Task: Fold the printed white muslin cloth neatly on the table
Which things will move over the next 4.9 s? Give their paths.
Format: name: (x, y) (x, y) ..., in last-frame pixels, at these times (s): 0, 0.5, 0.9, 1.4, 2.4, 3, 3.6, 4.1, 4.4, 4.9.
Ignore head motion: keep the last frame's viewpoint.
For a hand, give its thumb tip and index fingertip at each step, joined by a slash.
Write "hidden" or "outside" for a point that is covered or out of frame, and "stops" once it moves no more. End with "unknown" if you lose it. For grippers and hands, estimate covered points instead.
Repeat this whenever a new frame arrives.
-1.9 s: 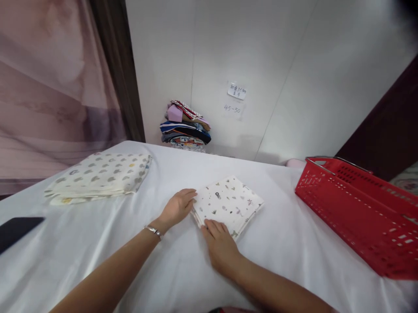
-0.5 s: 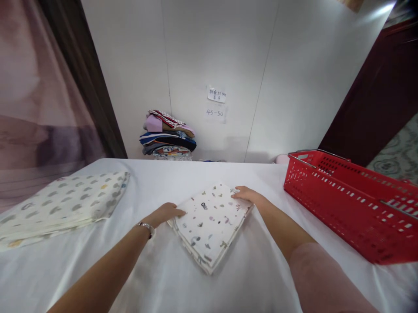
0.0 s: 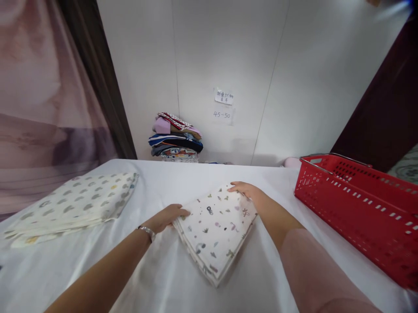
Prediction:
white muslin cloth with small mixed prints: (216, 229) (207, 176) (205, 228) (203, 231) (204, 227) (205, 226) (202, 229) stops
left hand: (190, 212)/(188, 212) (170, 197)/(174, 187) (170, 273)/(181, 267) (181, 255)/(181, 254) (176, 200)/(173, 201) (187, 201)/(188, 198) (184, 200)/(186, 204) (197, 208)/(195, 198) (190, 210)/(188, 197) (174, 224)/(164, 213)

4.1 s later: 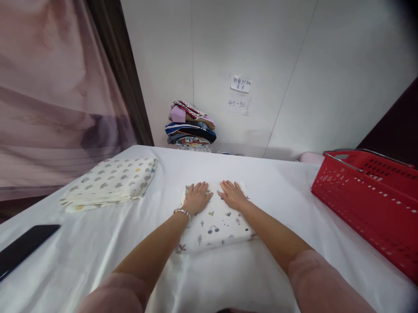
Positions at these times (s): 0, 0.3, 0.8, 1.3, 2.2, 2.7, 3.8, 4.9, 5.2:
white muslin cloth with small mixed prints: (216, 215) (217, 215) (218, 215) (244, 217) (245, 216) (244, 218) (244, 220) (204, 205) (205, 206)
left hand: (211, 194)/(209, 185) (205, 195)/(203, 183) (190, 207)/(181, 196) (205, 221)/(207, 218) (219, 205)/(216, 202) (224, 203)/(221, 204) (225, 199)/(224, 204) (184, 241)/(192, 232) (193, 240)/(193, 229)
right hand: (220, 193)/(219, 184) (231, 200)/(231, 189) (254, 214)/(253, 196) (254, 205)/(250, 195) (259, 229)/(257, 211) (270, 214)/(273, 200) (243, 183)/(243, 178) (251, 219)/(242, 213) (253, 216)/(245, 209)

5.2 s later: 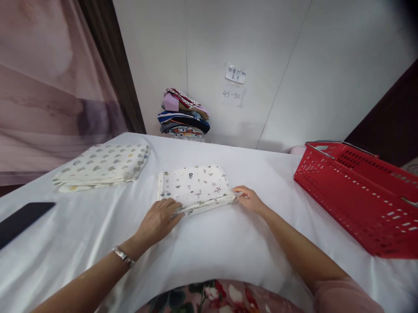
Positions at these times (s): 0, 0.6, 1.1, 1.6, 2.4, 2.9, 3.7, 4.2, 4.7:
left hand: (182, 215)/(183, 207) (182, 212)/(184, 208) (187, 208)/(187, 205) (221, 195)/(220, 198) (224, 195)/(226, 196) (221, 197)/(224, 197) (216, 201)/(217, 201) (206, 205)/(204, 208) (175, 211)/(174, 215)

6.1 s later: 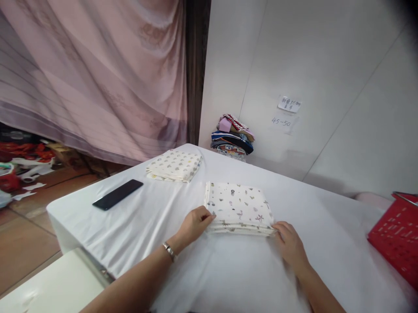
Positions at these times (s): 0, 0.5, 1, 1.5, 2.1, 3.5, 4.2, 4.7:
left hand: (213, 215)/(209, 223) (209, 185)/(208, 190) (214, 183)/(210, 188) (212, 184)/(209, 189) (205, 222)/(204, 225) (206, 227)/(205, 227) (204, 225)/(204, 229) (207, 228)/(206, 229)
right hand: (278, 232)/(272, 227) (231, 226)/(227, 214) (228, 233)/(223, 218) (229, 234)/(224, 218) (218, 223)/(215, 222) (214, 222)/(211, 223) (209, 228)/(210, 223) (213, 221)/(213, 222)

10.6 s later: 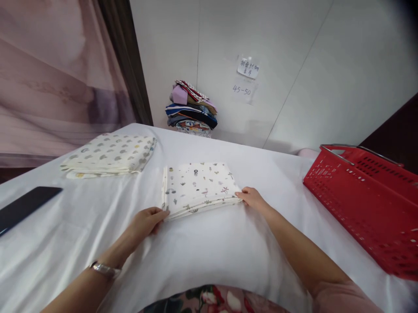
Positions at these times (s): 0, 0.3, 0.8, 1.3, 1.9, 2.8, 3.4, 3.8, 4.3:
left hand: (171, 211)/(162, 220) (180, 205)/(179, 199) (196, 204)/(197, 206) (193, 203)/(199, 204) (195, 209)/(199, 207) (188, 207)/(186, 214) (182, 196)/(183, 186) (182, 197)/(183, 187) (175, 192)/(166, 181)
right hand: (237, 194)/(242, 197) (234, 195)/(231, 195) (231, 196)/(226, 197) (234, 194)/(230, 198) (235, 201)/(227, 202) (228, 192)/(220, 193) (204, 210)/(201, 194) (210, 176)/(212, 168) (219, 175)/(222, 167)

